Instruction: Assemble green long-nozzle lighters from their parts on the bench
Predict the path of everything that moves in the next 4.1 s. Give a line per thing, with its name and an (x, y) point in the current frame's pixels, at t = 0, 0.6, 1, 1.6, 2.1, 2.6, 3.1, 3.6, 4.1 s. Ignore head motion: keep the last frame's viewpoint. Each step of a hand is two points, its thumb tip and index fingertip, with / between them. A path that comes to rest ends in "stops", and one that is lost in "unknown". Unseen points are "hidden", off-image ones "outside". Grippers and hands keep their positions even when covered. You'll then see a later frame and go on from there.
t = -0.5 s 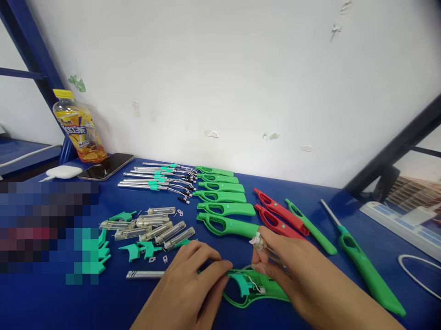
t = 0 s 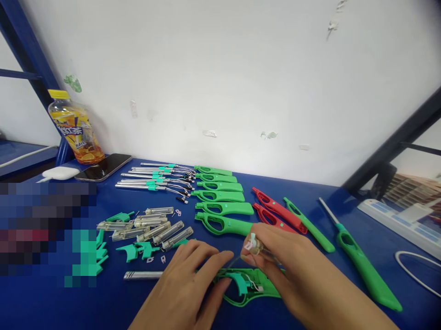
clear lighter gas tank: (263, 251) (263, 254) (253, 260) (252, 265) (252, 263) (253, 263) (251, 269) (250, 272) (247, 274)
left hand: (217, 275)/(236, 258) (215, 270)/(233, 268) (216, 269)/(235, 260) (215, 270)/(237, 266) (217, 270)/(237, 264) (215, 271)/(237, 265) (219, 271)/(237, 272) (217, 273)/(237, 272) (217, 274)/(237, 278)
right hand: (259, 249)/(256, 267) (248, 261)/(249, 263) (267, 255)/(247, 254) (263, 256)/(243, 267) (262, 253)/(244, 271) (262, 252)/(252, 281) (259, 263)/(243, 266) (254, 266)/(239, 266) (253, 271)/(239, 269)

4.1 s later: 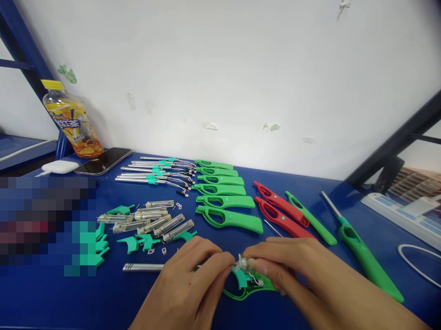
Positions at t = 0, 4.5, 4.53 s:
clear lighter gas tank: (248, 266) (267, 271) (267, 271)
right hand: (254, 263)/(239, 261) (270, 271)/(257, 261) (271, 271)/(257, 261)

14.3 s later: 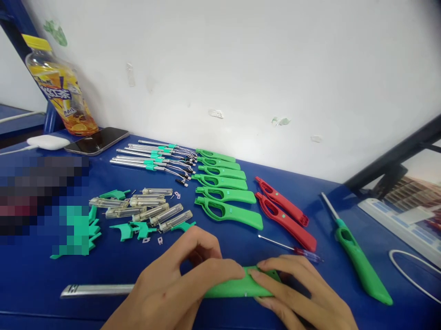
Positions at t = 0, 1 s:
left hand: (194, 266)/(245, 270) (214, 248)/(234, 236)

